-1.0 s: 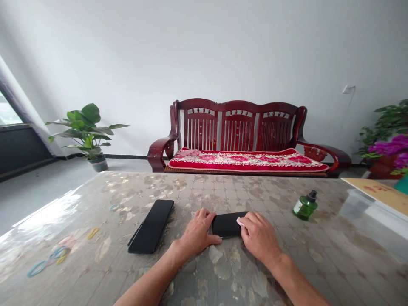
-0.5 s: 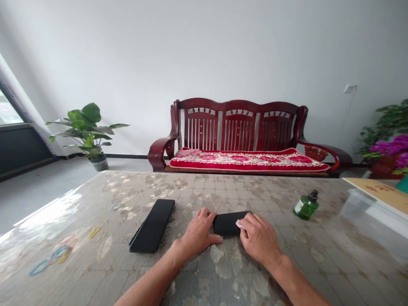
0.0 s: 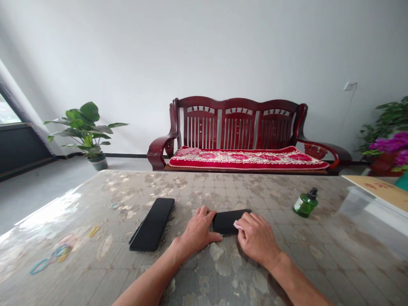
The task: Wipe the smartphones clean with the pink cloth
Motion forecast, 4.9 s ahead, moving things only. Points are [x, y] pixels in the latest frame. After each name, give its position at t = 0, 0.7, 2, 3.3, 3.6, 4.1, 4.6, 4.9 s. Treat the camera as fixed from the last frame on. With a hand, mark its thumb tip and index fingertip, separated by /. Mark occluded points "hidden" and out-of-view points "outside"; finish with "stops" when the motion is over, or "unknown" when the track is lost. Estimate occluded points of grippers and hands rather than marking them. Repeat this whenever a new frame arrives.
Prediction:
small pink cloth: [237, 224] [236, 225] [238, 229] [242, 213] [235, 213] [238, 210] [242, 211] [243, 209]
right hand: [242, 227]/[237, 228] [241, 229]/[237, 230] [244, 233]/[239, 234] [246, 215]/[242, 218] [238, 213]/[234, 215] [242, 213]/[237, 214] [246, 213]/[240, 212] [248, 211]/[241, 208]

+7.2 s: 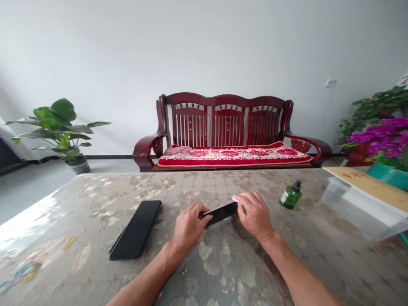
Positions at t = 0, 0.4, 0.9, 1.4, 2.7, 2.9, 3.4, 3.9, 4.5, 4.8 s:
silver-backed smartphone: [219, 214] [221, 212] [222, 213] [220, 211] [218, 209] [217, 208] [220, 209] [221, 207] [211, 221] [210, 223]
small pink cloth: [235, 199] [242, 195] [244, 201] [242, 194] [231, 195] [236, 198] [235, 200] [233, 198] [225, 207] [220, 211]
left hand: [206, 215]/[207, 216] [207, 215]/[206, 215] [212, 215]/[213, 214] [226, 207]/[225, 208] [219, 206]/[217, 209] [215, 204]/[214, 206] [220, 199]/[224, 190] [219, 198]/[220, 196] [201, 227]/[205, 221] [203, 228]/[207, 223]
right hand: [242, 202]/[233, 199] [243, 195]/[240, 194] [245, 198]/[241, 200] [243, 195]/[237, 193] [239, 202]/[229, 194] [237, 196]/[231, 193] [235, 197]/[229, 193] [236, 200]/[228, 195] [231, 212]/[221, 206] [230, 215]/[217, 210]

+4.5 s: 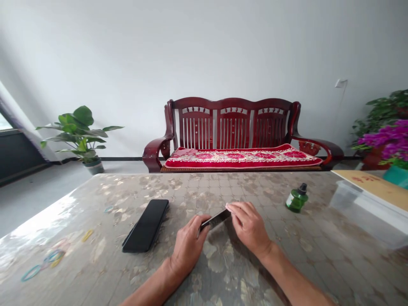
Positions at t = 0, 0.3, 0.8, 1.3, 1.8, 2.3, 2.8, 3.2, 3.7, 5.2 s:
silver-backed smartphone: [215, 221] [213, 222] [215, 221] [218, 219] [222, 226] [224, 228] [226, 230] [225, 234] [231, 241] [234, 243]
small pink cloth: [228, 207] [223, 211] [227, 206] [241, 207] [238, 203] [232, 203] [230, 203] [219, 208] [228, 208] [221, 216]
left hand: [205, 226]/[209, 221] [207, 227]/[211, 223] [207, 226]/[211, 222] [206, 225]/[209, 221] [217, 241]/[221, 234] [223, 257]/[232, 241] [230, 267]/[237, 248] [234, 274]/[235, 250] [229, 277]/[234, 263] [235, 284]/[238, 253]
right hand: [234, 212]/[224, 207] [232, 215]/[220, 210] [236, 210]/[225, 205] [240, 204]/[235, 203] [238, 200]/[234, 202] [236, 205]/[230, 201] [232, 204]/[227, 200] [222, 207]/[217, 206] [230, 208]/[225, 203] [225, 217]/[218, 220]

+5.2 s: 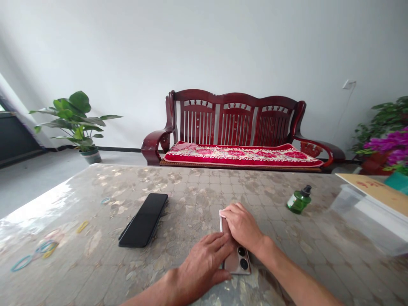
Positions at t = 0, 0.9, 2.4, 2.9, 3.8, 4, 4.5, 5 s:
small pink cloth: [222, 213] [228, 209] [223, 218] [223, 223] [228, 218] [230, 222] [232, 223] [227, 222]
left hand: [235, 283]/[239, 252] [230, 281]/[234, 251] [232, 278]/[238, 251] stops
right hand: [226, 215]/[219, 217] [230, 211]/[224, 212] [227, 219]/[220, 222] [228, 223]/[221, 227] [235, 220]/[226, 221] [236, 222]/[226, 224] [238, 224]/[227, 225] [233, 222]/[225, 226]

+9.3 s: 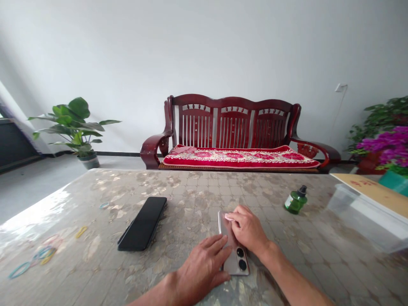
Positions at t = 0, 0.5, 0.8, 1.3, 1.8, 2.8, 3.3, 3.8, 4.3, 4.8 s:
silver-backed smartphone: [233, 243] [233, 243] [233, 242] [233, 245] [231, 246] [222, 235] stops
small pink cloth: [229, 217] [227, 225] [235, 214] [240, 211] [242, 209] [225, 217] [219, 223] [219, 222] [222, 221] [224, 223]
left hand: [229, 282]/[234, 253] [234, 284]/[237, 251] [234, 292]/[232, 253] [231, 271]/[235, 251] [229, 264]/[235, 235] [214, 263]/[221, 251] [216, 263]/[220, 253] [217, 263]/[222, 250] stops
right hand: [235, 220]/[225, 221] [233, 223]/[223, 225] [235, 212]/[231, 211] [241, 208]/[237, 205] [244, 206]/[240, 203] [228, 219]/[220, 218] [222, 225]/[214, 226] [224, 224]/[218, 225] [225, 215]/[222, 219] [228, 221]/[223, 222]

